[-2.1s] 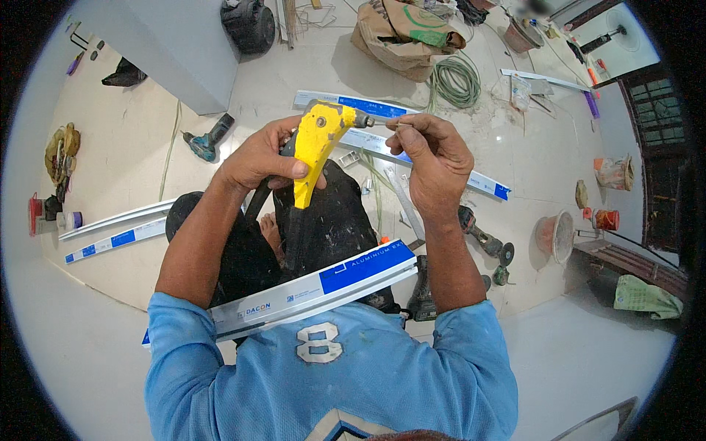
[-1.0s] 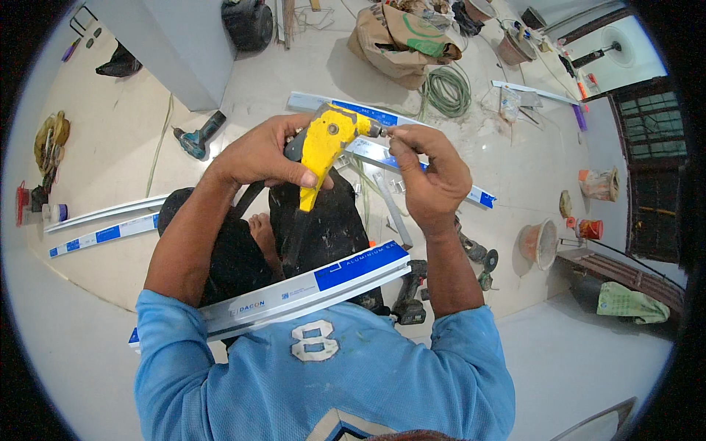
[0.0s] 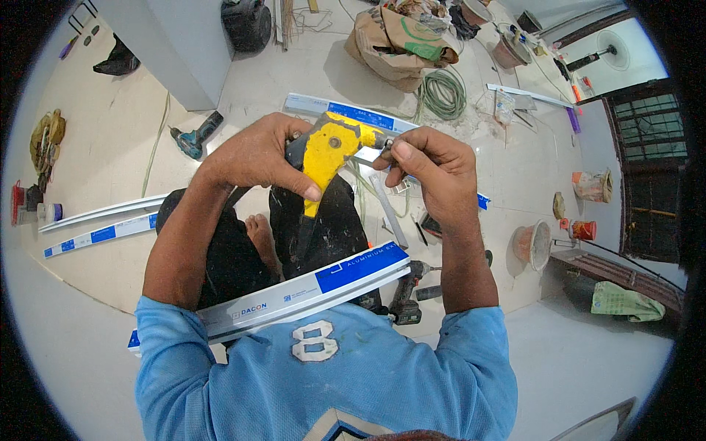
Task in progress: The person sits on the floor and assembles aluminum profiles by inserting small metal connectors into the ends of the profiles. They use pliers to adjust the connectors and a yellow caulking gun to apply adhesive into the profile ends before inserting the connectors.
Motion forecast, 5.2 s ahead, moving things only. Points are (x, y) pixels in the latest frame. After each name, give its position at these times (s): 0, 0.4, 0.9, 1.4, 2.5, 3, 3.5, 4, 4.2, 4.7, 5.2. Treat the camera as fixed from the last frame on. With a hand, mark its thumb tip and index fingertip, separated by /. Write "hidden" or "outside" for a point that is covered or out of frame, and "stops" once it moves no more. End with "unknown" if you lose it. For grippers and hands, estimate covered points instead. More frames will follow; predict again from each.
yellow hand rivet gun: (322, 160) (329, 161) (335, 170) (340, 177) (341, 146) (428, 167) (509, 220) (448, 280) (456, 271) (458, 261) (458, 260)
aluminum profile with blue and white film: (285, 299) (285, 299) (285, 299) (285, 299) (285, 299) (285, 299) (304, 290) (307, 289) stops
left hand: (317, 201)/(317, 162) (334, 199)/(336, 156) (340, 203)/(338, 154) (343, 186)/(342, 174) (336, 178)/(340, 147) (507, 93)/(496, 105) (378, 283)/(414, 236) (377, 279)/(402, 255) (378, 278)/(402, 255) (380, 279)/(413, 245) (383, 281)/(417, 246)
right hand: (397, 147)/(387, 153) (414, 143)/(395, 152) (401, 162)/(398, 189) (404, 175)/(409, 190) (414, 172)/(409, 139) (407, 156)/(472, 78) (485, 248)/(486, 213) (465, 314)/(447, 280) (472, 305)/(454, 268) (469, 287)/(464, 256) (492, 280)/(462, 254)

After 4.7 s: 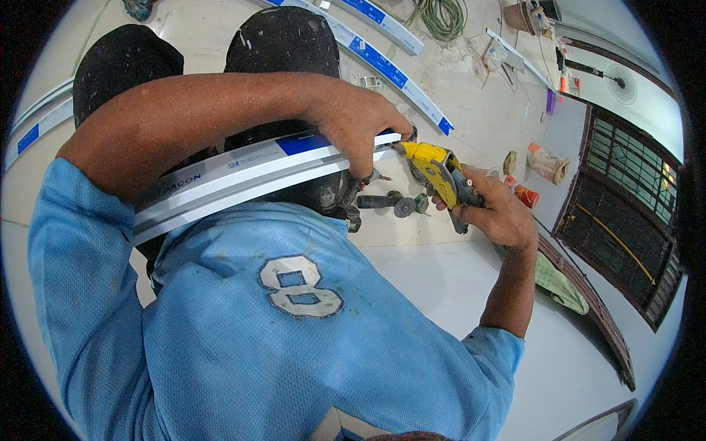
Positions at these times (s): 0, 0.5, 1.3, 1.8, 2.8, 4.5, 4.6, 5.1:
yellow hand rivet gun: (440, 174) (442, 172) (444, 159) (439, 134) (430, 142) (432, 163) (430, 161) (414, 141)
aluminum profile with blue and white film: (259, 173) (261, 174) (259, 173) (255, 169) (257, 170) (249, 185) (245, 183) (223, 177)
left hand: (352, 171)/(393, 141) (355, 174)/(398, 143) (353, 172)/(394, 136) (374, 159)/(386, 138) (388, 128)/(384, 132) (364, 165)/(373, 139) (365, 165)/(373, 139) (330, 133)/(356, 107)
right hand: (449, 206)/(446, 171) (476, 207)/(449, 168) (474, 160)/(453, 138) (479, 142)/(445, 125) (465, 147)/(435, 129) (464, 171)/(456, 141) (463, 172)/(457, 141) (446, 157)/(455, 117)

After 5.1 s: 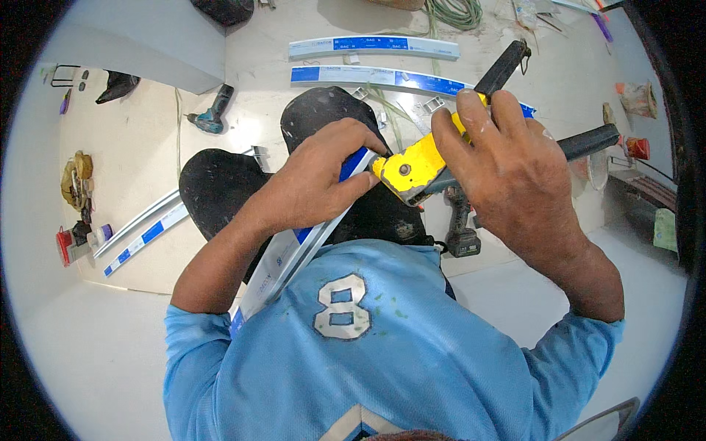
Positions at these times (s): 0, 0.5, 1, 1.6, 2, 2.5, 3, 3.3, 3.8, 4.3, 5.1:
yellow hand rivet gun: (430, 158) (404, 167) (277, 169) (249, 191) (274, 201) (286, 198) (268, 191) (273, 189) (265, 206) (268, 203) (267, 145)
aluminum profile with blue and white film: (300, 237) (282, 250) (164, 205) (151, 233) (180, 234) (188, 228) (169, 212) (139, 206) (154, 215) (159, 216) (185, 97)
left hand: (366, 181)/(379, 151) (325, 177)/(324, 143) (188, 176)/(163, 162) (191, 197)/(137, 202) (205, 200)/(160, 203) (259, 244)/(176, 210) (259, 242)/(161, 190) (156, 213)/(114, 167) (151, 209)/(127, 182) (151, 212)/(129, 177) (178, 94)/(177, 57)
right hand: (475, 156)/(452, 116) (449, 157)/(424, 114) (317, 155)/(281, 108) (284, 171)/(239, 131) (312, 192)/(253, 154) (310, 197)/(263, 164) (303, 201)/(252, 158) (300, 197)/(257, 157) (302, 207)/(251, 166) (300, 201)/(251, 166) (278, 178)/(271, 125)

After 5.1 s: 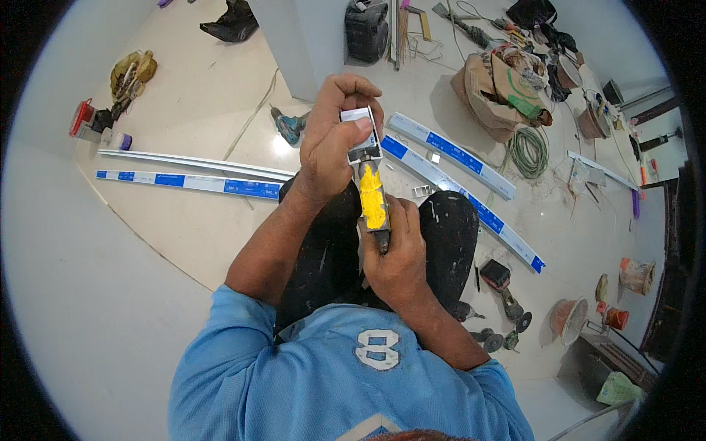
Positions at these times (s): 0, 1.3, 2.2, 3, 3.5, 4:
yellow hand rivet gun: (373, 206) (394, 216) (382, 186) (389, 201) (382, 187) (385, 205)
aluminum profile with blue and white film: (360, 129) (376, 128) (355, 98) (354, 105) (347, 98) (351, 109)
left hand: (363, 126)/(371, 88) (413, 236)/(405, 134) (398, 200)/(380, 113) (398, 208)/(383, 118) (391, 199)/(375, 113) (391, 214)/(380, 123)
right hand: (363, 237)/(386, 194) (375, 244)/(391, 200) (376, 239)/(398, 184) (368, 197)/(384, 181) (379, 243)/(399, 194) (354, 211)/(368, 198)

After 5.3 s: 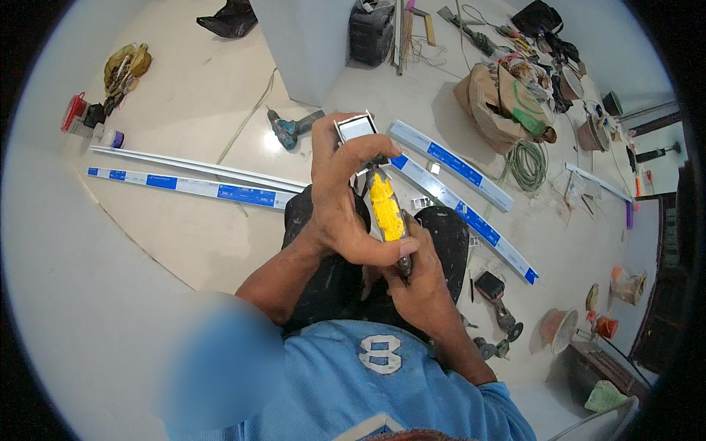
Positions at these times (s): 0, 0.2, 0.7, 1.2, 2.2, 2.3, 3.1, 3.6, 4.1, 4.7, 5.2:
yellow hand rivet gun: (387, 214) (381, 213) (381, 222) (382, 199) (386, 213) (389, 215) (386, 196) (380, 201) (386, 195) (385, 190) (386, 204)
aluminum profile with blue and white film: (356, 130) (351, 128) (342, 136) (337, 120) (339, 134) (340, 133) (342, 120) (329, 122) (331, 120) (335, 120) (327, 125)
left hand: (407, 240)/(388, 147) (402, 240)/(381, 145) (398, 247)/(378, 149) (398, 223)/(369, 132) (398, 237)/(376, 151) (401, 238)/(377, 151) (404, 220)/(377, 132) (394, 220)/(366, 136) (399, 216)/(368, 135) (399, 217)/(371, 130) (399, 221)/(367, 138)
right hand: (387, 266)/(406, 214) (385, 248)/(401, 206) (354, 222)/(373, 216) (382, 240)/(395, 208) (360, 229)/(382, 217) (358, 227)/(381, 216) (387, 270)/(410, 216) (359, 229)/(372, 208) (374, 217)/(386, 198) (384, 240)/(399, 189) (360, 216)/(374, 209)

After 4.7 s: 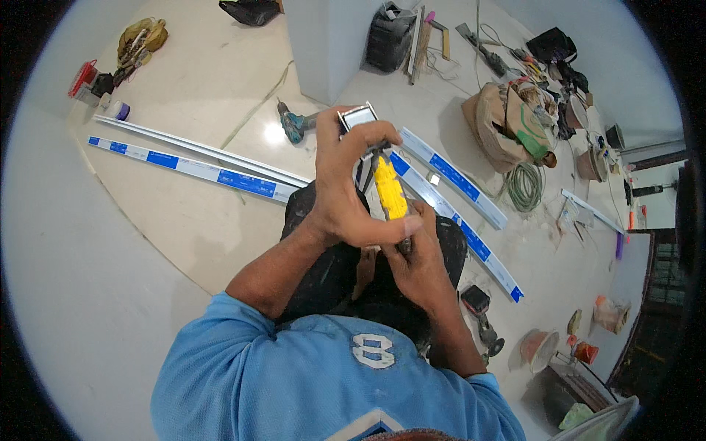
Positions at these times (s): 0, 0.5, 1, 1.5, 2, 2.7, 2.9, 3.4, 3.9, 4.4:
yellow hand rivet gun: (390, 193) (389, 207) (395, 197) (381, 186) (380, 191) (379, 177) (379, 176) (367, 172) (374, 169) (369, 166)
aluminum profile with blue and white film: (357, 119) (349, 123) (365, 114) (347, 110) (342, 112) (338, 104) (339, 104) (324, 102) stops
left hand: (406, 220)/(390, 134) (406, 223)/(386, 140) (410, 225)/(395, 132) (402, 209)/(378, 125) (400, 209)/(372, 125) (396, 193)/(371, 116) (396, 193)/(371, 118) (386, 188)/(357, 114) (386, 190)/(360, 113) (388, 183)/(357, 108)
right hand: (385, 242)/(404, 194) (363, 216)/(377, 210) (379, 230)/(396, 201) (380, 241)/(394, 204) (356, 230)/(372, 207) (374, 231)/(394, 188) (383, 266)/(397, 214) (352, 218)/(369, 194) (358, 203)/(374, 185) (365, 228)/(375, 187)

